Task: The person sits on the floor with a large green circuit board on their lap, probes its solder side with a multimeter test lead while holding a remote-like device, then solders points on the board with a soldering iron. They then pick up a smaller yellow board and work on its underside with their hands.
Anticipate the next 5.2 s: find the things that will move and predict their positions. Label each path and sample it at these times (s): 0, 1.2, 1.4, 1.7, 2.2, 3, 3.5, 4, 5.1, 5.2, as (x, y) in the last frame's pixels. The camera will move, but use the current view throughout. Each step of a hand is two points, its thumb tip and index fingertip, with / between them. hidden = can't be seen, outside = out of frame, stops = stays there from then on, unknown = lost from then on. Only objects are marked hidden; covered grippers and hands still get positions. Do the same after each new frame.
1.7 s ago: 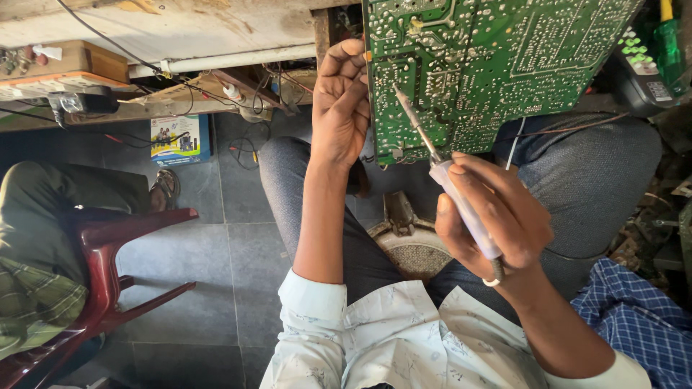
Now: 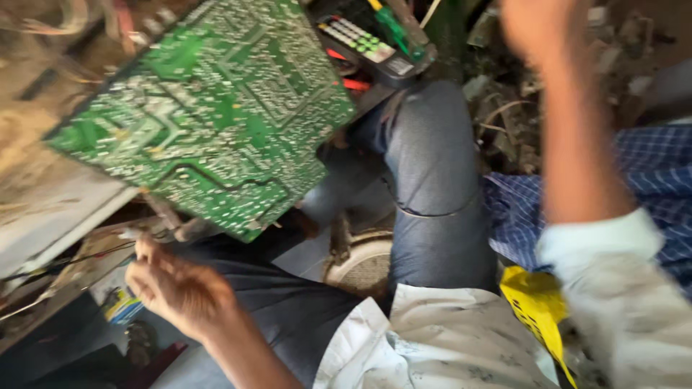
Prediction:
small black electronic component: (131, 233) (351, 215) (350, 214) (348, 214) (346, 212) (347, 211) hidden hidden hidden hidden
left hand: (154, 262)/(157, 275) (344, 224)/(347, 215) (348, 223)/(346, 213) (346, 223)/(343, 210) (345, 221)/(343, 211) (345, 221)/(344, 211) (343, 214)/(347, 206) (365, 216)/(367, 211) (430, 235)/(425, 218) (429, 235)/(424, 218)
right hand: (502, 7)/(499, 13) (356, 214)/(354, 205) (355, 214)/(354, 204) (353, 214)/(352, 204) (352, 213)/(349, 203) (354, 215)/(352, 203) (388, 105)/(387, 97) unknown

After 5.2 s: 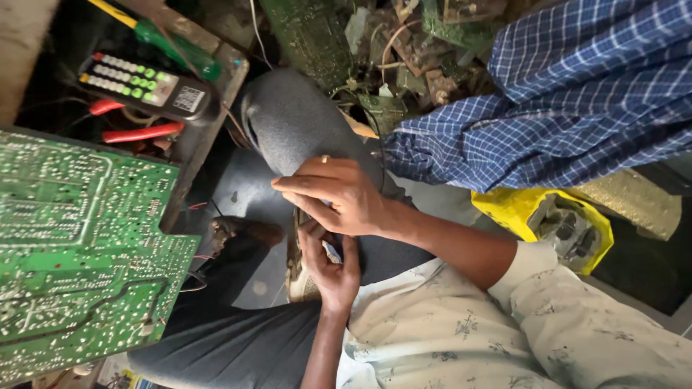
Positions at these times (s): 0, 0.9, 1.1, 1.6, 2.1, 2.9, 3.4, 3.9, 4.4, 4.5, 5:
blue checked cloth: (573, 117) (560, 119) (570, 138) outside stops
yellow circuit board: hidden hidden hidden hidden (450, 87) (569, 30) (490, 87) (435, 101) (429, 96) (429, 94) (429, 102)
left hand: (348, 234)/(334, 220) (352, 226)/(338, 219) (353, 228)/(338, 220) (355, 226)/(339, 218) (355, 225)/(341, 217) (358, 218)/(342, 208) (374, 209)/(356, 132) (358, 178)/(333, 135) (363, 180)/(333, 136) stops
right hand: (290, 195)/(277, 183) (463, 195)/(458, 186) (480, 232)/(474, 226) (422, 181)/(423, 160) (509, 74)/(509, 89) outside outside (583, 18)/(555, 1) (599, 17)/outside (609, 11)/outside outside

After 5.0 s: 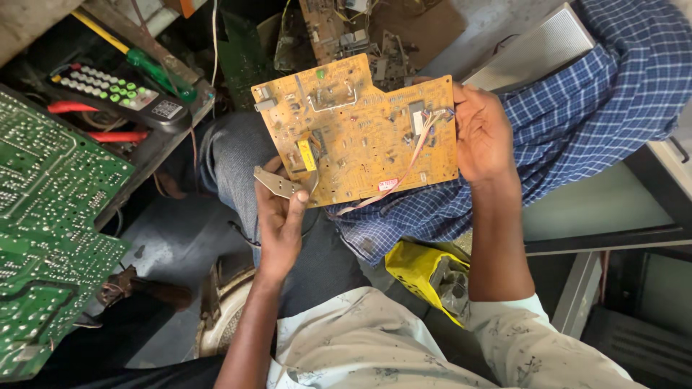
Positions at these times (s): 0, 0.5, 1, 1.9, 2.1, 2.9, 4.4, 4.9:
left hand: (304, 192)/(283, 159) (305, 192)/(282, 158) (300, 192)/(281, 160) (302, 192)/(280, 160) (308, 197)/(275, 163) (312, 205)/(271, 172) (328, 207)/(286, 173) (329, 207)/(286, 172)
right hand: (472, 88)/(422, 85) (452, 101)/(423, 85) (439, 124)/(420, 86) (416, 115)/(426, 73) (392, 110)/(430, 66) (396, 138)/(421, 77) (403, 104)/(405, 76) (403, 105)/(404, 79)

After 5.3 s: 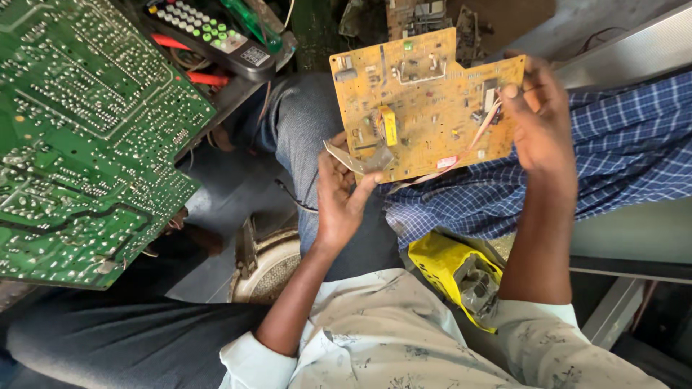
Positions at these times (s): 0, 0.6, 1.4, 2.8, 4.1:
yellow circuit board: (424, 110) (422, 120) (429, 116) (435, 123) (455, 145)
left hand: (380, 175)/(349, 137) (374, 169)/(344, 135) (366, 165)/(345, 135) (350, 165)/(341, 131) (382, 141)/(381, 129)
right hand: (504, 90)/(512, 59) (508, 90)/(495, 70) (506, 102)/(516, 58) (498, 110)/(550, 55) (482, 135)/(518, 91)

